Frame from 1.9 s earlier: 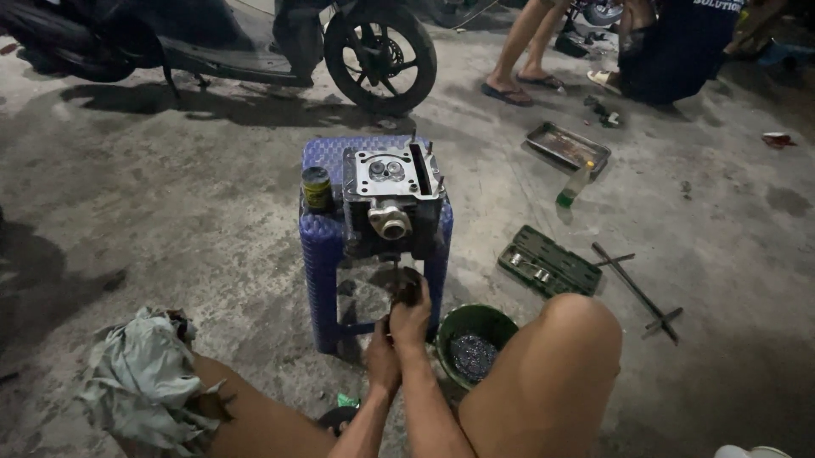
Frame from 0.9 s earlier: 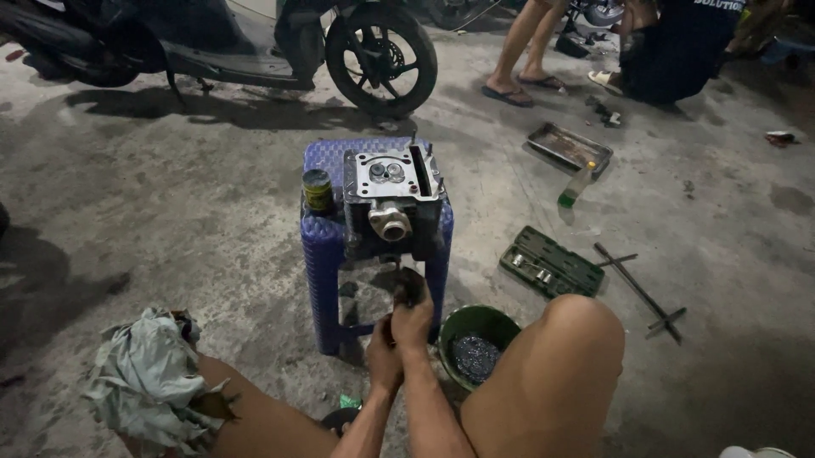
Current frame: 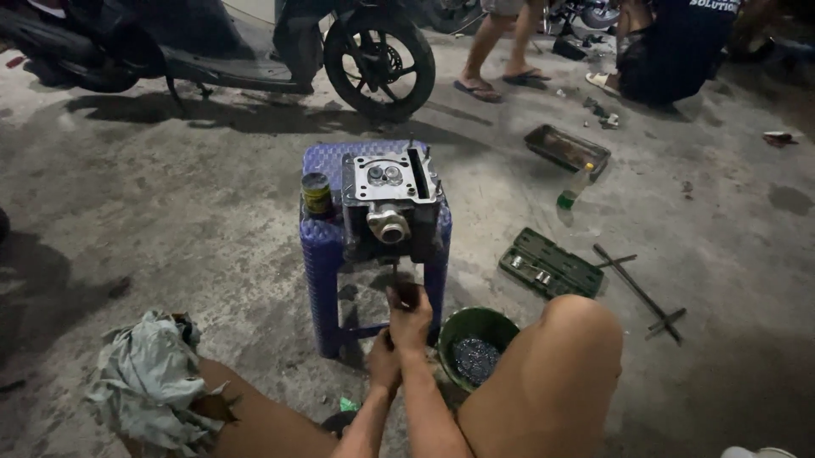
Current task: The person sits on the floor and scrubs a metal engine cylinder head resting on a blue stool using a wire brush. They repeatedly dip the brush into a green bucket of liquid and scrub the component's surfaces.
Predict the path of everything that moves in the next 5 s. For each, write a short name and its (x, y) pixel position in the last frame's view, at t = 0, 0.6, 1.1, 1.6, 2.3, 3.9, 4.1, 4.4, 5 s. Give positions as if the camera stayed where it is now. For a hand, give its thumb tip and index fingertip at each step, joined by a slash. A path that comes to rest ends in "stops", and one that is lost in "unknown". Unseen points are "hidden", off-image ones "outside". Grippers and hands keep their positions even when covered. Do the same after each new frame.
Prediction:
left hand: (406, 340)/(398, 331) (405, 346)/(404, 338) (411, 344)/(405, 336) (406, 343)/(404, 334) (398, 342)/(401, 337) (389, 312)/(411, 331) (407, 327)/(412, 321) (378, 299)/(392, 298) (397, 329)/(399, 316)
right hand: (391, 292)/(398, 287) (387, 295)/(395, 287) (405, 299)/(396, 297) (379, 292)/(394, 290) (396, 289)/(390, 292) (392, 323)/(385, 320) (406, 301)/(402, 299) (387, 320)/(384, 308) (416, 296)/(394, 307)

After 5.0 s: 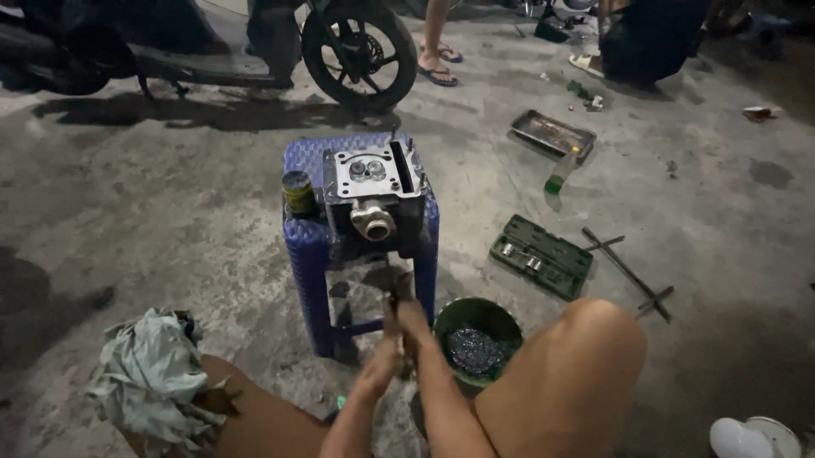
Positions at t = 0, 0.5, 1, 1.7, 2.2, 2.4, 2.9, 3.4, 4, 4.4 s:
dark-handled slim brush tool: (393, 303) (375, 302) (353, 294) (407, 299) (377, 318) (387, 316) (401, 302) (399, 305) (370, 307) (371, 310)
left hand: (386, 318)/(388, 305) (363, 308)/(374, 303) (356, 286)/(362, 285) (389, 319)/(402, 305) (363, 305)/(385, 312) (373, 305)/(388, 297) (383, 308)/(408, 304) (386, 317)/(395, 308) (346, 290)/(375, 283) (357, 301)/(377, 295)
right hand: (403, 284)/(383, 297) (387, 295)/(375, 300) (363, 302)/(356, 296) (411, 271)/(395, 295) (387, 301)/(368, 304) (396, 291)/(387, 320) (395, 277)/(387, 296) (404, 271)/(389, 295) (381, 316)/(366, 301) (385, 309)/(377, 311)

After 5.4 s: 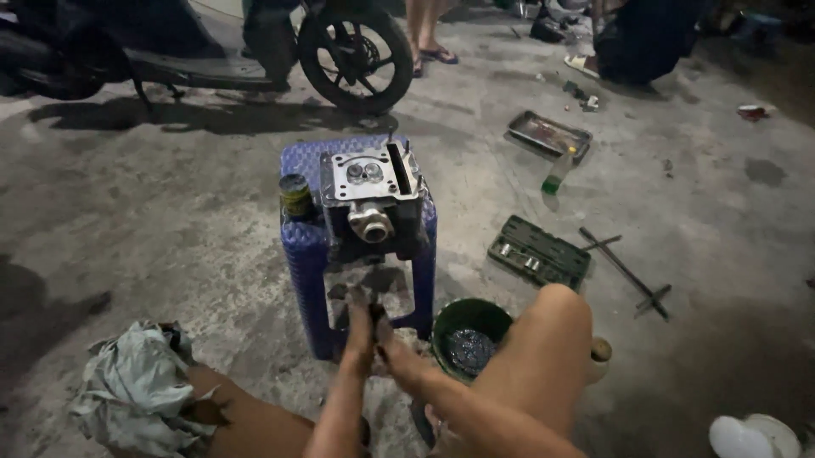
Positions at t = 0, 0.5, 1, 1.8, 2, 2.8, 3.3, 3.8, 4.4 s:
dark-handled slim brush tool: (374, 312) (389, 309) (402, 309) (386, 307) (388, 308) (384, 307) (382, 307) (387, 295) (388, 301)
left hand: (355, 297)/(384, 314) (375, 290)/(387, 291) (396, 311)/(401, 299) (396, 319)/(387, 311) (401, 324)/(391, 306) (396, 323)/(385, 309) (389, 322)/(382, 315) (396, 318)/(382, 302) (393, 321)/(374, 303)
right hand: (384, 314)/(371, 310) (398, 295)/(375, 312) (409, 304)/(394, 308) (380, 304)/(387, 289) (390, 298)/(383, 293) (383, 308)/(389, 297) (383, 311)/(384, 296) (396, 302)/(394, 295) (392, 306)/(385, 289)

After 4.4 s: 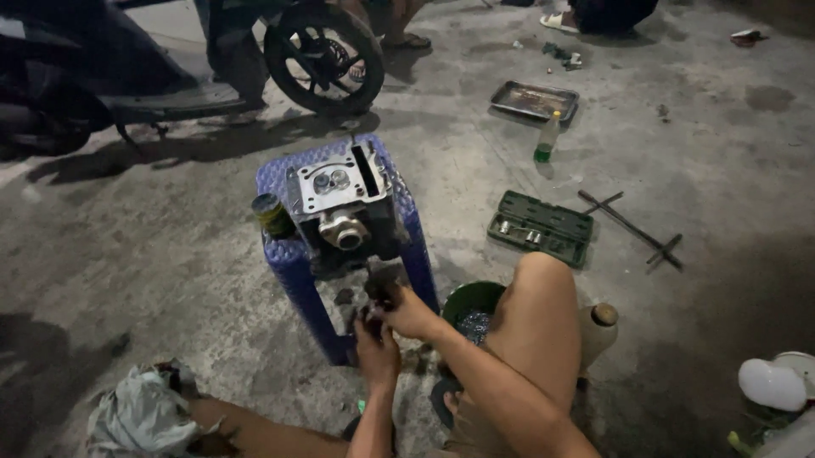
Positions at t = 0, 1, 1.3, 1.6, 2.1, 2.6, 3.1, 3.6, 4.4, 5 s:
dark-handled slim brush tool: (376, 309) (370, 317) (378, 319) (384, 320) (383, 319) (382, 320) (387, 326) (385, 317) (377, 322) (384, 315)
left hand: (384, 327)/(363, 314) (385, 328)/(368, 317) (392, 331)/(383, 323) (391, 330)/(385, 323) (382, 331)/(383, 324) (384, 328)/(385, 323) (380, 328)/(389, 329) (383, 325)/(386, 321) stops
right hand: (379, 314)/(369, 298) (377, 315)/(373, 295) (369, 318)/(379, 309) (380, 316)/(387, 306) (365, 326)/(373, 299) (362, 319)/(382, 315) (372, 322)/(375, 308) (376, 320)/(381, 301) (363, 322)/(375, 298) (366, 315)/(375, 302)

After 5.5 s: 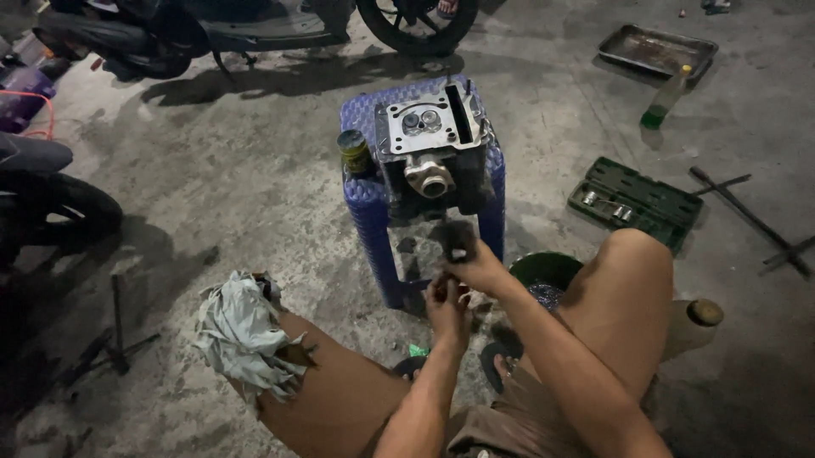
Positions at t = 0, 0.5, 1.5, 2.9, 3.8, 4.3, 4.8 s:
left hand: (450, 279)/(451, 277) (459, 279)/(454, 276) (453, 279)/(446, 273) (465, 284)/(469, 287) (475, 285)/(473, 294) (464, 292)/(466, 298) (460, 297)/(467, 301)
right hand: (441, 264)/(445, 249) (433, 255)/(431, 241) (443, 252)/(439, 236) (452, 255)/(446, 231) (446, 264)/(442, 247) (436, 278)/(445, 261) (434, 282)/(447, 274)

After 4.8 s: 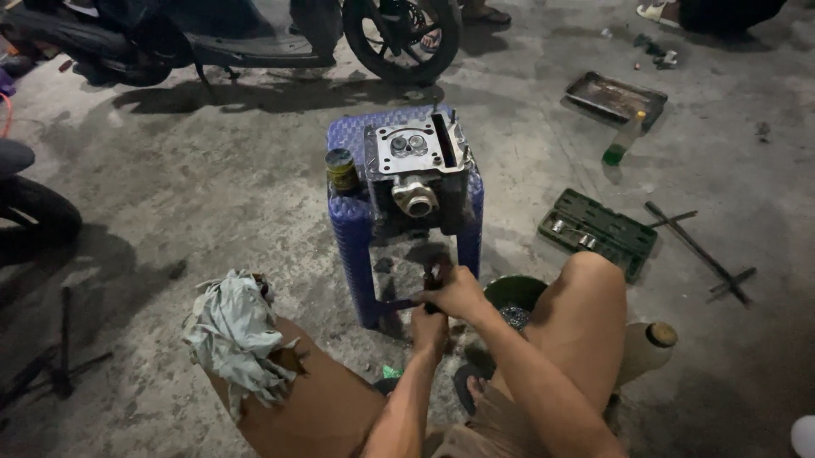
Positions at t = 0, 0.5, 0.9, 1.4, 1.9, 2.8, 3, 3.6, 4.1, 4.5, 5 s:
left hand: (442, 314)/(448, 318) (441, 308)/(447, 311) (439, 312)/(447, 314) (436, 310)/(445, 316) (440, 307)/(444, 317) (439, 311)/(449, 315) (439, 310)/(442, 317) (438, 304)/(437, 304) (445, 309)/(439, 303) (447, 308)/(441, 302) (421, 288)/(409, 279)

